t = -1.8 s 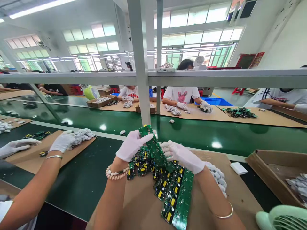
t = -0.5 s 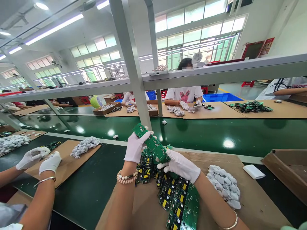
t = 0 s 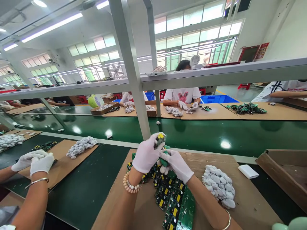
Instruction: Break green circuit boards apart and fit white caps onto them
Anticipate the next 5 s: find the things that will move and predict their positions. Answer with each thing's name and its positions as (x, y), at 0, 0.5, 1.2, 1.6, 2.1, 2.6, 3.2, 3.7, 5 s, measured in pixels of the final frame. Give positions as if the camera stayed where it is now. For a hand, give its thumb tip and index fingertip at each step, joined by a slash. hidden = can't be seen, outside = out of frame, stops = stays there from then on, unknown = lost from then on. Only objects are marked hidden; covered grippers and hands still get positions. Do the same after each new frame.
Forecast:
green circuit board strip: (162, 149) (159, 146) (163, 149) (163, 150) (163, 148) (159, 150) (148, 148) (162, 151) hidden
left hand: (165, 142)/(162, 134) (163, 137)/(162, 136) (169, 144)/(168, 141) (168, 145)/(165, 145) (167, 144)/(163, 146) (159, 141)/(156, 135) (147, 148)/(149, 143) (161, 151)/(162, 150) (153, 153)/(153, 149)
right hand: (158, 151)/(159, 156) (168, 145)/(159, 148) (160, 154)/(160, 152) (160, 155)/(161, 153) (161, 154)/(161, 153) (157, 154)/(157, 151) (147, 161)/(148, 143) (162, 154)/(159, 155) (177, 159)/(175, 161)

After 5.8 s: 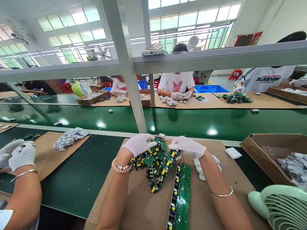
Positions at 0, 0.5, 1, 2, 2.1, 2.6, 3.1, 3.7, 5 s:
green circuit board strip: (164, 171) (171, 138) (172, 143) (169, 144) (170, 142) (176, 143) (171, 142) (175, 145) (169, 147)
left hand: (156, 142)/(155, 141) (169, 145)/(168, 128) (167, 147)/(172, 136) (171, 153)/(167, 129) (168, 151)/(165, 130) (167, 147)/(173, 137) (162, 147)/(166, 139) (167, 150)/(174, 138) (172, 132)/(164, 136)
right hand: (167, 147)/(175, 151) (184, 123)/(185, 129) (182, 120)/(185, 135) (176, 123)/(175, 135) (180, 121)/(177, 133) (181, 124)/(180, 135) (177, 122)/(171, 135) (170, 127)/(173, 139) (168, 131)/(161, 132)

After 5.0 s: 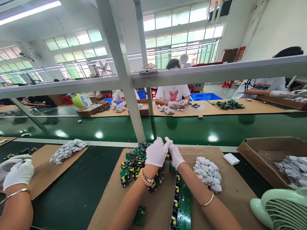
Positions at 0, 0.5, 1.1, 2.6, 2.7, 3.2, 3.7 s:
green circuit board strip: (167, 155) (161, 151) (163, 153) hidden hidden hidden hidden
green circuit board strip: (176, 201) (176, 201) (176, 201) (177, 209) (178, 205) (180, 154) (175, 152)
left hand: (169, 140)/(162, 145) (159, 137)/(154, 141) (158, 133)/(160, 141) (123, 208)/(121, 199) (125, 202)/(123, 194) (173, 151)/(165, 144) (175, 143)/(160, 149)

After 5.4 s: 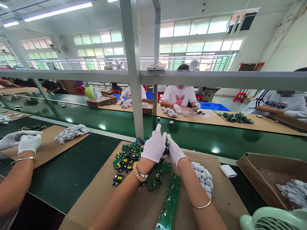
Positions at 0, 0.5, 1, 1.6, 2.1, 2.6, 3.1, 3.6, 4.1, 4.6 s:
green circuit board strip: (166, 146) (163, 149) (163, 156) (161, 146) (171, 143) (163, 148) (164, 149) (165, 146) (145, 153) hidden
green circuit board strip: (169, 203) (169, 203) (169, 203) (169, 203) (169, 203) (169, 203) (169, 203) (169, 203) (169, 203) (166, 210)
left hand: (165, 135)/(159, 124) (161, 136)/(157, 126) (163, 137)/(159, 127) (162, 132)/(160, 140) (172, 132)/(160, 141) (164, 132)/(161, 140) (166, 136)/(161, 144) (163, 128)/(160, 141) (150, 141)/(145, 147) (149, 139)/(142, 147)

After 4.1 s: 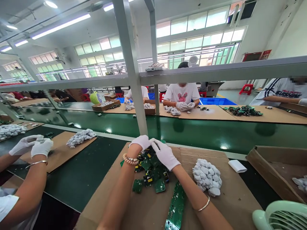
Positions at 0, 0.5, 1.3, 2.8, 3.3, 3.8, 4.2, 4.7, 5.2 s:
green circuit board strip: (176, 206) (175, 207) (169, 156) (171, 141) (170, 143) (171, 138) (171, 141) (170, 145) (161, 143)
left hand: (154, 140)/(149, 146) (152, 138)/(146, 146) (175, 167)/(181, 161) (160, 138)/(166, 137) (165, 139)/(169, 138) (174, 134)/(171, 128) (170, 132)/(169, 136) (169, 129)/(168, 138) unknown
right hand: (151, 144)/(151, 142) (175, 187)/(178, 172) (177, 150)/(187, 134) (179, 126)/(175, 138) (171, 129)/(171, 140) (176, 128)/(176, 140) (175, 129)/(172, 140) (173, 129)/(171, 141) (163, 136)/(164, 147)

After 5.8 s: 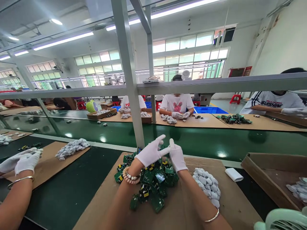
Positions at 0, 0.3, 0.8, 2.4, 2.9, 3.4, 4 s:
green circuit board strip: (165, 151) (161, 151) (156, 157) hidden hidden hidden hidden
small green circuit board: hidden hidden hidden outside outside (181, 190) (173, 183)
white cap: hidden hidden hidden hidden (228, 217) (220, 209) (175, 193)
left hand: (169, 147)/(166, 137) (160, 151)/(162, 147) (151, 154)/(152, 152) outside outside (189, 196)/(186, 181) (175, 188)/(175, 173)
right hand: (168, 137)/(168, 149) (162, 152)/(161, 153) (157, 160)/(158, 158) (216, 199)/(214, 188) (221, 198)/(217, 194) (218, 194)/(215, 194) (174, 191)/(173, 192)

